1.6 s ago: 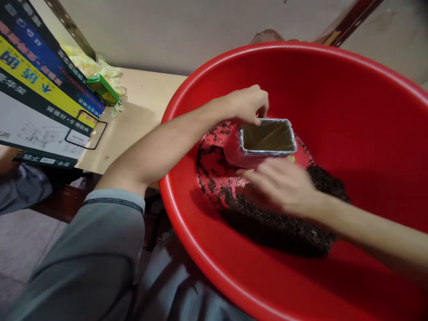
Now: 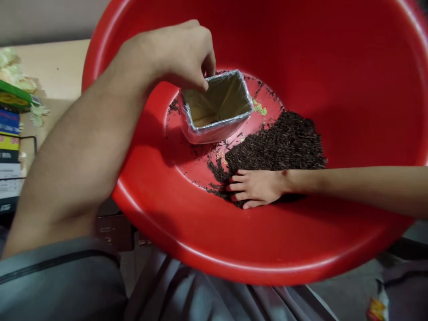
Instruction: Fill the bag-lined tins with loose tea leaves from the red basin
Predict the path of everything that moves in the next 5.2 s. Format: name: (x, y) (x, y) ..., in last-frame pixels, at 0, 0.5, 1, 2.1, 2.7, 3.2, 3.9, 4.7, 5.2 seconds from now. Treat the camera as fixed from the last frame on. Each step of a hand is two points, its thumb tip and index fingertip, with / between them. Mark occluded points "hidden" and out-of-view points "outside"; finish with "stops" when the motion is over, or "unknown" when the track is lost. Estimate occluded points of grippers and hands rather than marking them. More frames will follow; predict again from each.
bag-lined red tin: (215, 108) (215, 107) (202, 118) (202, 118) (202, 120) (220, 127) (213, 115) stops
loose dark tea leaves: (278, 156) (273, 159) (237, 100) (221, 75) (215, 109) (262, 172) (262, 172) (244, 179) (209, 107)
left hand: (191, 89)/(204, 85) (198, 86)/(205, 89) (210, 54)/(200, 70) (190, 62)/(188, 75) (203, 83)/(197, 94) (207, 101)/(202, 106) (199, 77)/(194, 86) (186, 81)/(190, 86) (179, 86)/(184, 93)
right hand: (240, 208)/(229, 200) (229, 196)/(235, 191) (204, 112)/(209, 115) (197, 70)/(188, 78) (201, 108)/(202, 107) (281, 114)/(301, 105) (227, 181)/(223, 165) (220, 182)/(219, 177) (208, 114)/(210, 106)

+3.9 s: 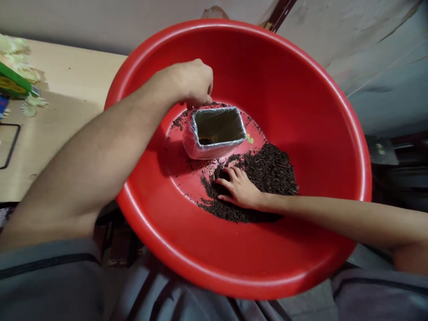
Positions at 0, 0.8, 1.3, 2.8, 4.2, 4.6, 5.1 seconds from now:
bag-lined red tin: (215, 132) (215, 132) (215, 132) (215, 132) (208, 132) (207, 133) (205, 134)
loose dark tea leaves: (254, 183) (238, 192) (227, 125) (243, 191) (250, 185) (215, 190) (217, 99)
left hand: (207, 103)/(201, 109) (196, 104)/(197, 108) (191, 106)/(193, 113) (201, 106)/(204, 107) (198, 110)/(199, 110) (197, 112)/(202, 111) (193, 109)/(195, 112)
right hand: (217, 196)/(214, 181) (213, 195)/(212, 190) (216, 131)/(218, 126) (244, 160)/(251, 138) (216, 215)/(222, 212) (206, 189)/(226, 191) (192, 86)/(218, 112)

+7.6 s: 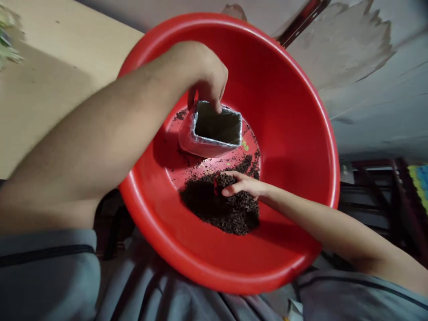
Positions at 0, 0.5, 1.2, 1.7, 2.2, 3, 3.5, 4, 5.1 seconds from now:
bag-lined red tin: (213, 128) (210, 129) (210, 129) (212, 131) (212, 132) (213, 131) (209, 127) (197, 130) (213, 134)
loose dark tea leaves: (229, 192) (259, 106) (219, 201) (219, 201) (215, 202) (214, 211) (228, 182) (258, 120) (242, 192)
left hand: (215, 112)/(208, 109) (222, 101)/(215, 104) (223, 110)/(211, 105) (209, 114)/(208, 110) (210, 117)/(208, 112) (208, 112)/(204, 111) (195, 108)/(197, 110) (218, 107)/(204, 109) (224, 113)/(213, 111)
right hand: (224, 193)/(219, 187) (241, 94)/(245, 87) (248, 118)/(250, 117) (225, 172)/(227, 172) (206, 194)/(205, 194) (198, 188)/(198, 207) unknown

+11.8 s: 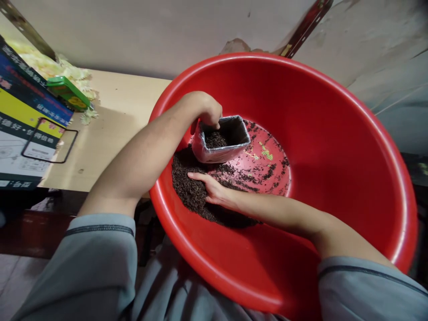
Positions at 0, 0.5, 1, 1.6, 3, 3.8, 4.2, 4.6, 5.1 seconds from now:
bag-lined red tin: (221, 139) (219, 138) (217, 140) (220, 140) (227, 131) (231, 128) (230, 129) (229, 130) (228, 133)
loose dark tea leaves: (193, 187) (229, 163) (239, 112) (212, 201) (212, 201) (212, 201) (212, 201) (204, 203) (202, 203)
left hand: (218, 133)/(217, 130) (236, 121)/(217, 126) (206, 121)/(220, 119) (223, 131)/(220, 126) (224, 116)/(226, 117) (224, 115)/(221, 117) (225, 116)/(222, 117) (223, 116)/(222, 119) (227, 122)/(223, 123)
right hand: (185, 176)/(183, 177) (221, 150)/(219, 148) (274, 59)/(232, 90) (269, 111)/(254, 124) (199, 177)/(189, 183) (253, 160)/(255, 162) (212, 182)/(215, 173) (204, 226)/(188, 190) (204, 220)/(186, 198)

